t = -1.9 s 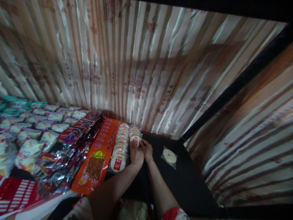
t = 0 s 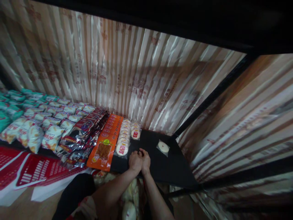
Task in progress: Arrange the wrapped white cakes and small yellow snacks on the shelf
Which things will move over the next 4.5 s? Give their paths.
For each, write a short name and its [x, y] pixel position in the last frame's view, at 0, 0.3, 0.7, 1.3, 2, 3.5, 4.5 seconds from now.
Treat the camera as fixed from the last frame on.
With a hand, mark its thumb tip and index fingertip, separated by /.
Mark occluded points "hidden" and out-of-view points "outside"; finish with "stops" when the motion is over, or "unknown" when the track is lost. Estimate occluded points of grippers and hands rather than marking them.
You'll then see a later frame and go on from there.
wrapped white cake with red label: hidden hidden hidden hidden [111, 216] [118, 199] [128, 171]
left hand: [139, 154]/[138, 154] [135, 163]/[137, 165] [125, 180]/[129, 180] [105, 208]/[106, 206] [107, 215]/[110, 211] [116, 215]/[123, 207] [119, 176]/[125, 169]
right hand: [140, 153]/[139, 150] [137, 163]/[136, 158] [131, 180]/[127, 173] [115, 209]/[114, 200] [114, 210]/[114, 207] [125, 191]/[126, 187] [134, 174]/[135, 168]

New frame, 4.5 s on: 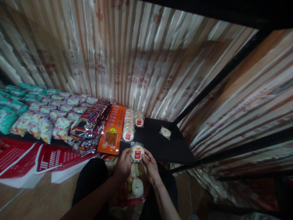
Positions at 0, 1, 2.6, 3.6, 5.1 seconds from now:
wrapped white cake with red label: [137, 153] [143, 133] [140, 124] stops
left hand: [129, 158]/[133, 152] [143, 137]/[140, 132] [143, 131]/[140, 125] [143, 152]/[146, 149] unknown
right hand: [142, 155]/[143, 150] [147, 135]/[146, 134] [144, 126]/[143, 125] [143, 149]/[143, 144] [136, 183]/[134, 183]

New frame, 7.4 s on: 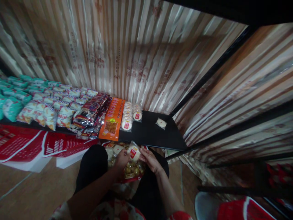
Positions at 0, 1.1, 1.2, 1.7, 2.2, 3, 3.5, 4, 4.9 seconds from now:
wrapped white cake with red label: [133, 153] [140, 140] [140, 139] [142, 134] [142, 129] [140, 121] stops
right hand: [140, 149]/[138, 151] [145, 137]/[144, 138] [145, 136]/[144, 137] [146, 133]/[145, 132] [146, 128]/[145, 127] [143, 120]/[142, 119] stops

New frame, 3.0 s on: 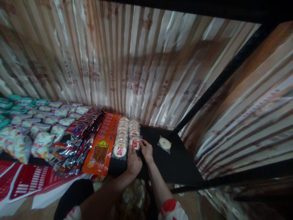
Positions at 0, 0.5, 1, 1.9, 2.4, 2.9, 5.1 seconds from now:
left hand: [136, 158]/[133, 147] [136, 155]/[133, 143] [137, 155]/[134, 143] [138, 156]/[135, 144] [137, 165]/[136, 156] [132, 184]/[136, 180] unknown
right hand: [139, 141]/[139, 140] [139, 138]/[139, 137] [139, 137]/[138, 136] [139, 139]/[140, 138] [141, 151]/[141, 148] [137, 171]/[135, 166] [134, 209]/[132, 196]

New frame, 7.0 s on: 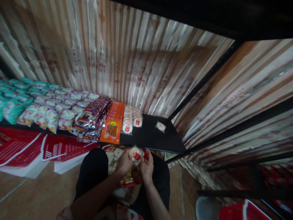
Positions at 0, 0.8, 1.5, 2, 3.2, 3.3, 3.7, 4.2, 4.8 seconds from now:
wrapped white cake with red label: [136, 155] [139, 149] [142, 139] [143, 133] [138, 126] stops
left hand: [130, 157]/[132, 154] [134, 147]/[135, 142] [135, 138]/[138, 135] [138, 135]/[140, 130] [139, 132]/[139, 127] [139, 132]/[139, 127] [139, 133]/[139, 127] [140, 133]/[139, 128] [141, 139]/[142, 138]
right hand: [142, 155]/[146, 149] [144, 151]/[143, 147] [147, 140]/[146, 139] [147, 134]/[146, 133] [143, 128]/[142, 127] [143, 127]/[142, 126] [143, 127]/[142, 126] [144, 129]/[144, 127] [143, 139]/[141, 136]

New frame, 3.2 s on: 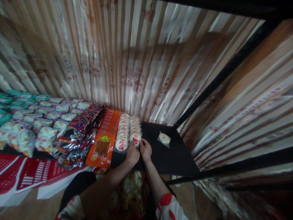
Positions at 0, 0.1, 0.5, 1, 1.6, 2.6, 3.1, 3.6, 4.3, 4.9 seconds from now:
wrapped white cake with red label: hidden hidden hidden hidden hidden hidden [134, 180] [127, 195] [128, 192] [127, 184]
left hand: [135, 149]/[135, 141] [135, 149]/[136, 141] [135, 150]/[135, 141] [136, 151]/[136, 143] [136, 161]/[138, 158] [129, 178]/[131, 172] [130, 182]/[132, 174] [124, 192]/[127, 184] [123, 190]/[126, 179] [123, 186]/[124, 184]
right hand: [141, 142]/[140, 140] [141, 142]/[140, 139] [140, 141]/[140, 139] [141, 144]/[142, 140] [139, 159]/[137, 154] [138, 177]/[138, 170] [139, 183]/[134, 173] [133, 195]/[128, 187] [133, 191]/[128, 187] [131, 176]/[131, 171]

